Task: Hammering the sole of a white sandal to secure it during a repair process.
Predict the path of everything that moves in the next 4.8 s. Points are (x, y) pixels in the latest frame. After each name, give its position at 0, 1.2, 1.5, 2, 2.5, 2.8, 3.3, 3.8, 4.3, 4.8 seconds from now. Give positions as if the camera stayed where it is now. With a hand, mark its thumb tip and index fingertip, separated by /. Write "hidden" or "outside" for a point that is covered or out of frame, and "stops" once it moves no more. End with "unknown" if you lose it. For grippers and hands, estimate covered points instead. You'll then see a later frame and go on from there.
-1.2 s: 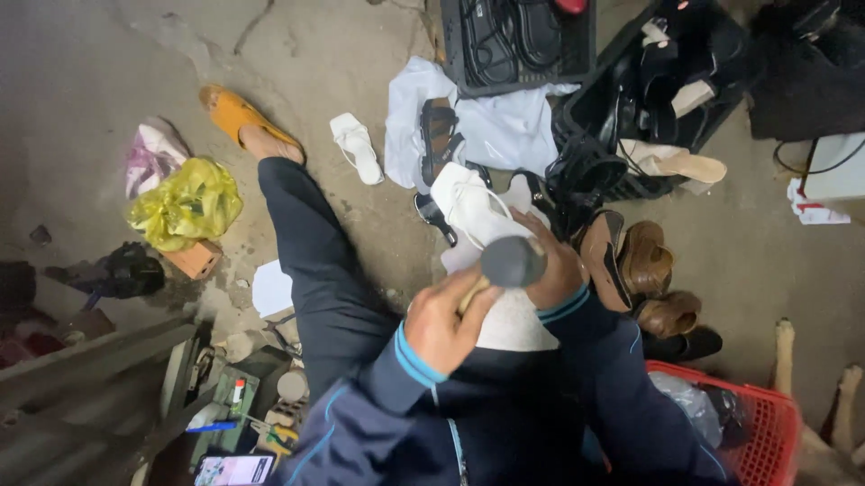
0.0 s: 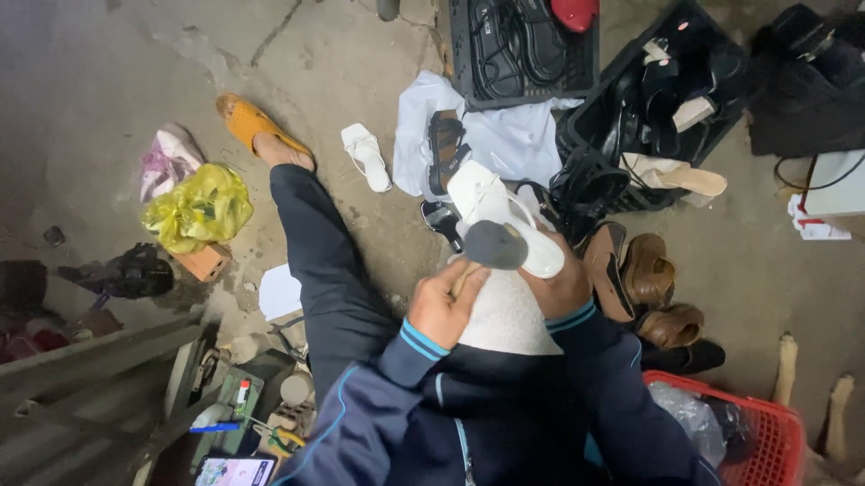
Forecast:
white thong sandal: (506, 220) (515, 245) (517, 243) (528, 250) (541, 270) (541, 279) (539, 281) (535, 266) (531, 269) (530, 245)
dark-headed mallet with wooden handle: (489, 250) (486, 234) (463, 214) (491, 237) (467, 234) (463, 219) (474, 200) (460, 201) (455, 218) (476, 215)
left hand: (480, 272)/(480, 273) (481, 249)/(479, 239) (454, 240)/(465, 246) (482, 257)/(480, 274) (456, 257)/(455, 237) (453, 245)/(452, 231) (463, 222)/(465, 213) (458, 214)/(455, 214) (451, 236)/(445, 230) (474, 227)/(464, 220)
right hand: (513, 261)/(534, 234) (513, 292)/(549, 234) (519, 289)/(550, 238) (543, 290)/(564, 250) (559, 315)/(577, 270) (564, 332)/(580, 280) (566, 327)/(572, 271) (554, 289)/(593, 248) (539, 288)/(567, 252) (548, 228)/(567, 206)

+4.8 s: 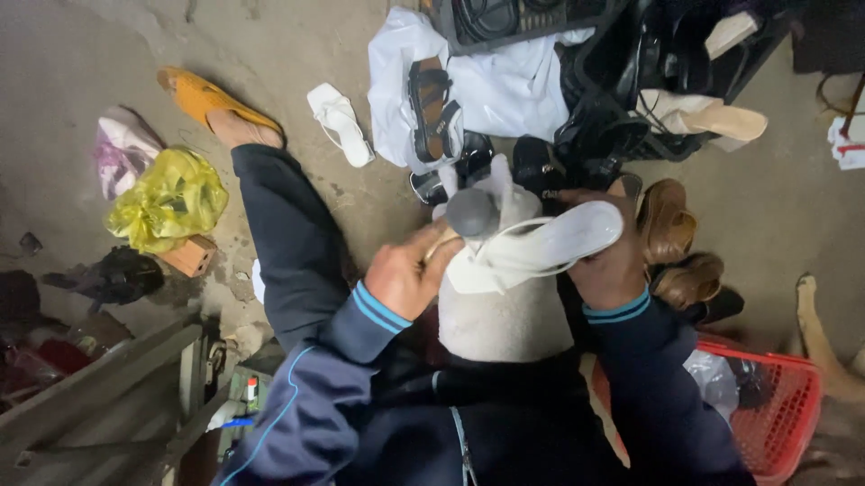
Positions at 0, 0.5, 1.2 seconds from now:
white thong sandal: (534, 248) (531, 242) (554, 244)
dark-headed mallet with wooden handle: (468, 219) (468, 206) (462, 237)
left hand: (466, 237)/(454, 223) (458, 238)/(460, 231) (442, 259)/(446, 243)
right hand: (555, 227)/(578, 199) (545, 217)/(571, 185) (590, 205)/(577, 192)

